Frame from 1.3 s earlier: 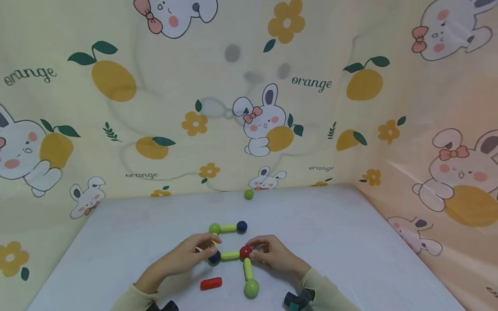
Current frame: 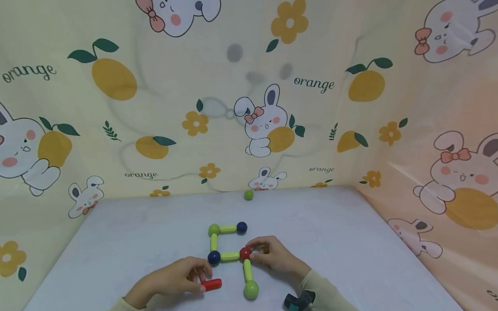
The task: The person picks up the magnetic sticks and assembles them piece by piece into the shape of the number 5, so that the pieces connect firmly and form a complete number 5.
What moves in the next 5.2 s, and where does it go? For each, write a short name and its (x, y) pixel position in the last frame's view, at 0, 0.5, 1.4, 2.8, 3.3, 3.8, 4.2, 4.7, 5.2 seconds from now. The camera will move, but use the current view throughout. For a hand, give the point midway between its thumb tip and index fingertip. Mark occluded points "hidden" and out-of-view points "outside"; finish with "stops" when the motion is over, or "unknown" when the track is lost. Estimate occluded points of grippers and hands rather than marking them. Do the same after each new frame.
red magnetic stick: (211, 284) (211, 284) (211, 284) (234, 292) stops
left hand: (213, 281) (214, 284) (213, 284) (236, 291) (235, 292) (236, 292) (235, 291) (235, 287) (234, 248)
right hand: (251, 251) (251, 251) (251, 251) (250, 252) (250, 250) (256, 272) (256, 284) stops

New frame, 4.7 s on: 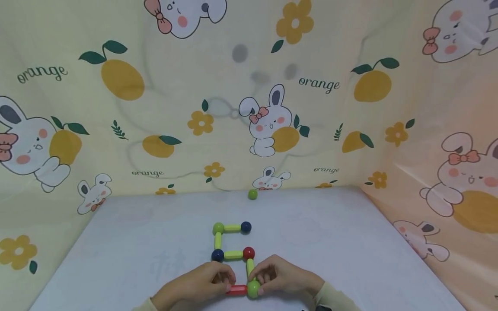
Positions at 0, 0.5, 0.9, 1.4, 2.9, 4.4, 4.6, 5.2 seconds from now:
green magnetic ball: (252, 194) (252, 194) (252, 194) (252, 194) (258, 198) (239, 203) (232, 206) (220, 230)
left hand: (238, 285) (237, 246) (244, 225) (248, 205) (266, 201) (247, 203) (241, 206) (229, 230)

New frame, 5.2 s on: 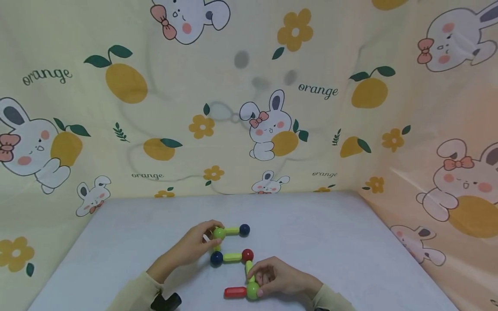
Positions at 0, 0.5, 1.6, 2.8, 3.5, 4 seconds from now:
green magnetic ball: (219, 233) (213, 246) (209, 261) (215, 290) (217, 293) hidden
left hand: (228, 234) (223, 245) (219, 262) (225, 291) (226, 294) unknown

